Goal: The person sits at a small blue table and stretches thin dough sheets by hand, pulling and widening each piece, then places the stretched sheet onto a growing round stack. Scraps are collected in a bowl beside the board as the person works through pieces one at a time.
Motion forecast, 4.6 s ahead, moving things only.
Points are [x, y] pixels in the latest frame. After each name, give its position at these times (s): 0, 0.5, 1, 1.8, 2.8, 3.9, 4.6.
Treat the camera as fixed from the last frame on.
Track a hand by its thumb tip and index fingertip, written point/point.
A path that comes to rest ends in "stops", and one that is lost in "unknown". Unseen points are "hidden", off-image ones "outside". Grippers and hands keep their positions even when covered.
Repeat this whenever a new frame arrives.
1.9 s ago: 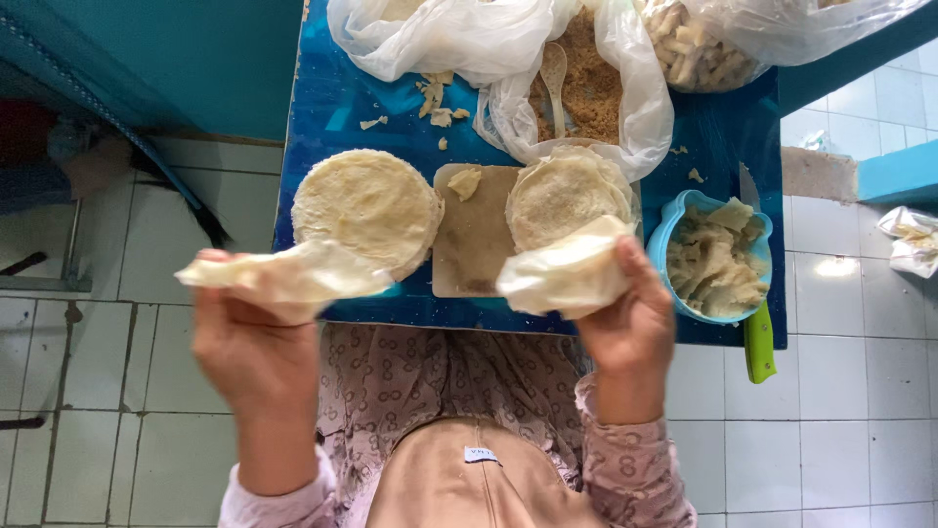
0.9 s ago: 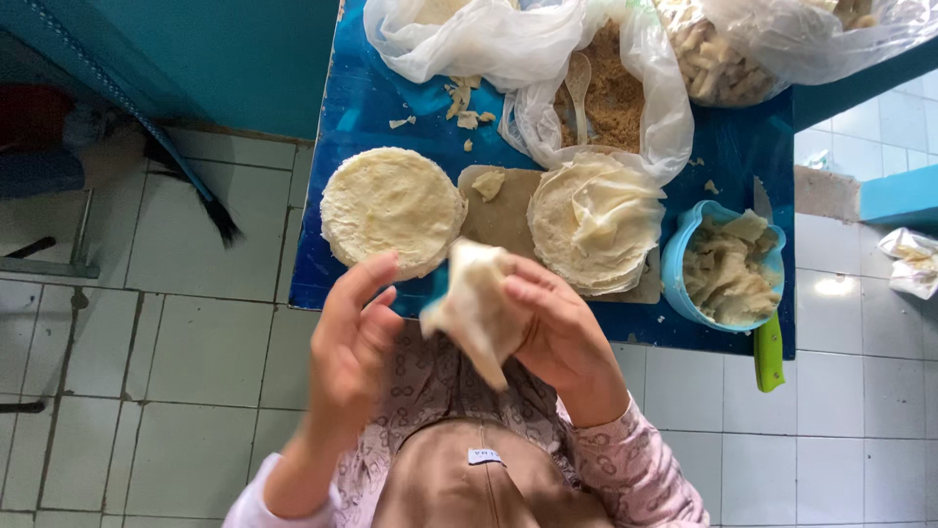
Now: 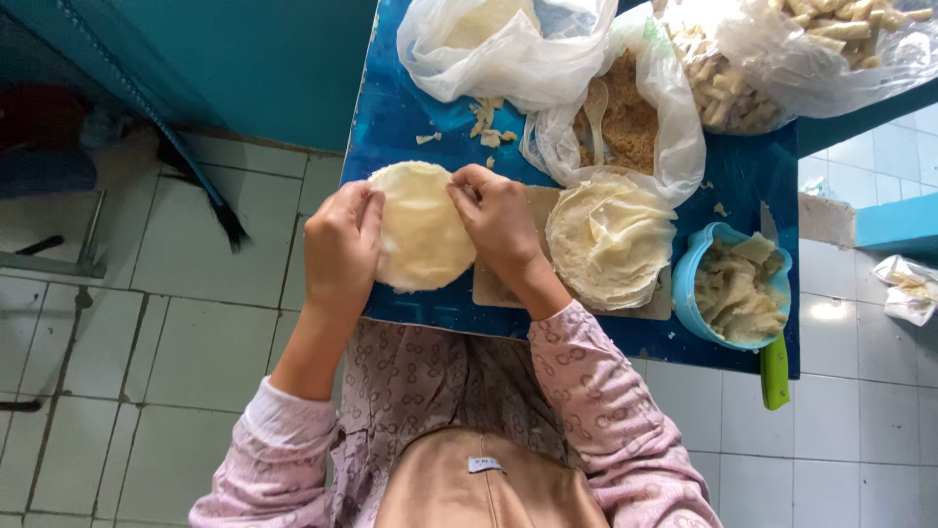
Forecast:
thin round dough sheet: [621, 230] [621, 230] [629, 223] [468, 300] [413, 225] [429, 227] [429, 227]
thin round dough sheet: hidden hidden hidden hidden hidden [597, 223] [548, 280]
left hand: [379, 192]/[375, 188] [404, 217]/[379, 178] [470, 261]/[446, 203] [424, 322]/[437, 278] [375, 187]/[366, 177] [506, 267]/[512, 247] [521, 279]/[529, 271]
right hand: [447, 187]/[451, 184] [473, 202]/[478, 187] [598, 250]/[608, 247] [499, 284]/[487, 272] [432, 175]/[439, 176] [576, 262]/[578, 261] [553, 279]/[553, 277]

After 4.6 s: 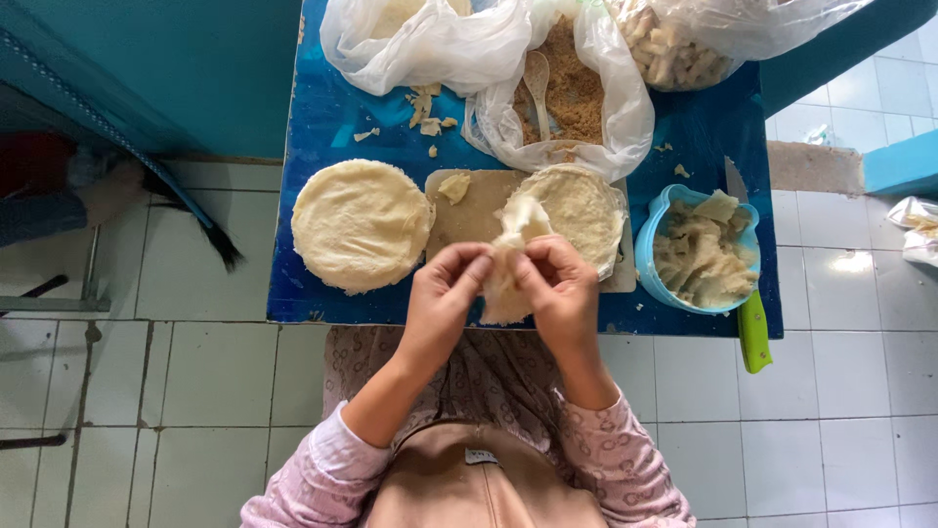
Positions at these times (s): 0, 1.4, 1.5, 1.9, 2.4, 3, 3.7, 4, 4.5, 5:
thin round dough sheet: [511, 261] [484, 264] [475, 277] [419, 253] [375, 226] [513, 253] [487, 273] [490, 272] [465, 270] [465, 270]
thin round dough sheet: hidden hidden hidden [526, 255] [597, 186] [592, 198] stops
left hand: [484, 263]/[493, 254] [480, 263]/[478, 237] [468, 242]/[472, 234] [359, 215]/[374, 207] [383, 218]/[383, 217] [475, 283]/[475, 244] [466, 292]/[482, 253] [466, 290]/[483, 261] [452, 298]/[454, 285] [453, 297]/[447, 280]
right hand: [515, 259]/[516, 258] [500, 259]/[502, 254] [506, 254]/[502, 248] [584, 237]/[570, 222] [576, 228]/[585, 195] [548, 275]/[521, 246] [488, 301]/[487, 298] [496, 299]/[495, 302] [471, 312]/[471, 296] [471, 305]/[476, 294]

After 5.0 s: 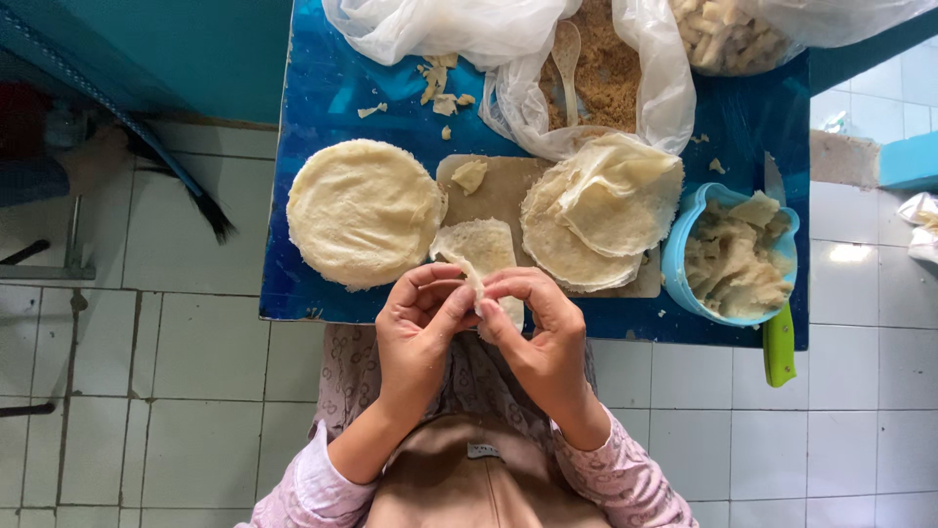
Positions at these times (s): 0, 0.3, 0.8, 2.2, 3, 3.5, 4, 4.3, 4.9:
thin round dough sheet: [476, 265] [482, 263] [491, 287] [494, 298] [450, 296] [465, 298] [421, 291] [408, 262] [403, 256]
torn dough sheet: hidden hidden hidden hidden hidden [526, 299] [578, 292] [531, 270] [513, 227]
left hand: [462, 294]/[456, 274] [473, 302]/[458, 276] [454, 288]/[459, 259] [413, 270]/[430, 250] [452, 305]/[447, 274] [442, 303]/[445, 283] [347, 299]/[363, 261] [377, 272]/[365, 238] [399, 269]/[393, 244]
right hand: [483, 305]/[488, 293] [488, 303]/[495, 291] [539, 285]/[537, 282] [549, 256]/[531, 242] [542, 299]/[524, 299] [566, 285]/[563, 275] [672, 259]/[654, 255] [582, 239]/[582, 227] [479, 271]/[474, 247]

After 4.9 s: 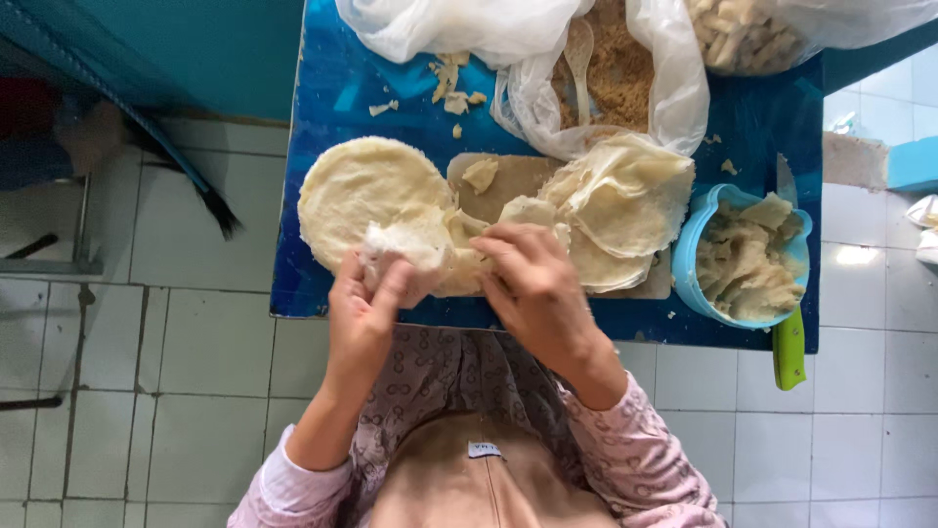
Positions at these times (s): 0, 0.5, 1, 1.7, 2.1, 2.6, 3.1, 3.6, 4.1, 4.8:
thin round dough sheet: [412, 255] [399, 245] [408, 245] [358, 247] [324, 234] [349, 203] [362, 208] [367, 201] stops
torn dough sheet: [525, 227] [518, 229] [513, 231] [519, 244] [522, 241] [504, 235] [504, 235] [504, 235] [504, 235] [534, 263]
left hand: [409, 268]/[402, 242] [385, 250]/[367, 219] [390, 249]/[381, 223] [316, 211]/[321, 202] [349, 211]/[353, 203] [331, 188]/[335, 147] [352, 254]/[356, 235] [333, 222]/[348, 195] [426, 222]/[364, 146] [503, 264]/[500, 215]
right hand: [488, 271]/[484, 246] [498, 260]/[501, 252] [462, 273]/[465, 265] [553, 228]/[558, 229] [537, 217]/[545, 197] [424, 155]/[419, 152] [447, 243]/[438, 233] [419, 173]/[432, 171] [505, 158]/[505, 154] [541, 208]/[531, 203]

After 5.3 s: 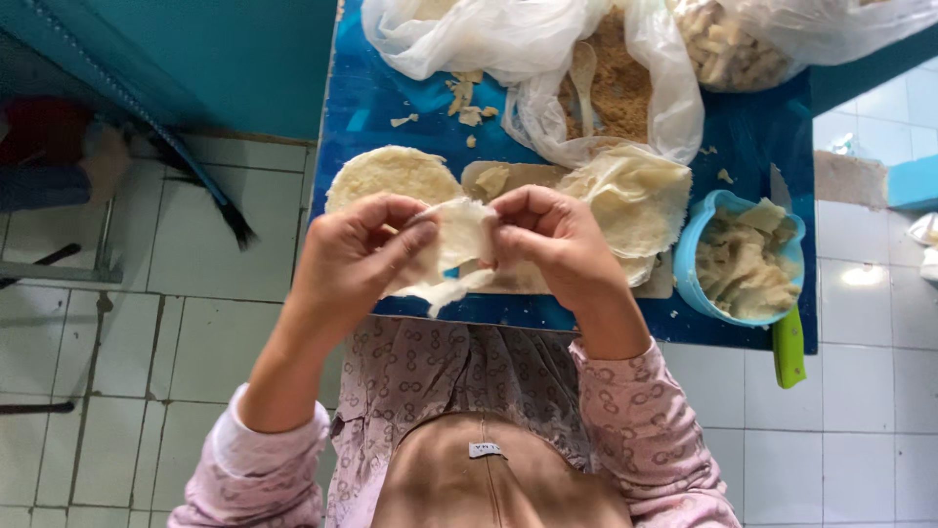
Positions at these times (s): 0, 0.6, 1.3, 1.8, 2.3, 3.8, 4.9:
torn dough sheet: [451, 249] [379, 194] [387, 196] [397, 198] [392, 197] [398, 200] [397, 204]
left hand: [428, 231]/[433, 221] [371, 247]/[374, 235] [378, 205]/[378, 175] [382, 201]/[380, 153] [405, 206]/[399, 197] [385, 207]/[382, 153] [396, 203]/[392, 162]
right hand: [495, 229]/[487, 209] [441, 235]/[436, 225] [438, 221]/[435, 209] [434, 207]/[436, 201] [423, 212]/[429, 207] [408, 142]/[415, 141] [427, 179]/[416, 125]

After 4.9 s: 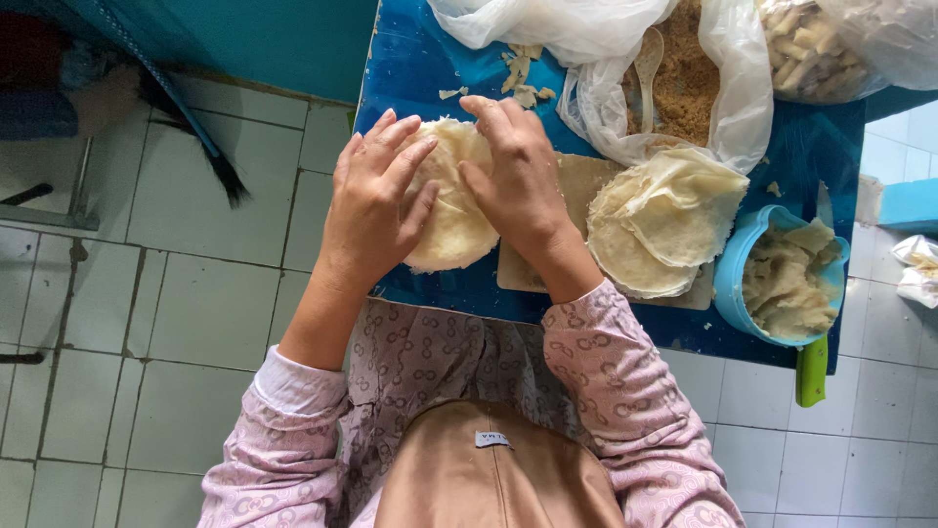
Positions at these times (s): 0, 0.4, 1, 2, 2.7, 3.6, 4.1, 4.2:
thin round dough sheet: [684, 205] [684, 205] [662, 201] [608, 289] [585, 291] [660, 221] stops
thin round dough sheet: hidden hidden [648, 198] [551, 304] [476, 282] [439, 274] [461, 306] [467, 289]
left hand: [430, 186]/[432, 141] [419, 172]/[420, 132] [493, 238]/[504, 220] [504, 273]/[533, 268] [437, 243]/[436, 221] [496, 328]/[509, 295] [403, 274]/[430, 265] [423, 278]/[428, 263]
right hand: [466, 163]/[464, 104] [510, 190]/[506, 173] [665, 227]/[666, 227] [624, 296]/[636, 274] [628, 292]/[628, 262] [566, 276]/[487, 258] [496, 275]/[469, 249] [489, 260]/[476, 245]

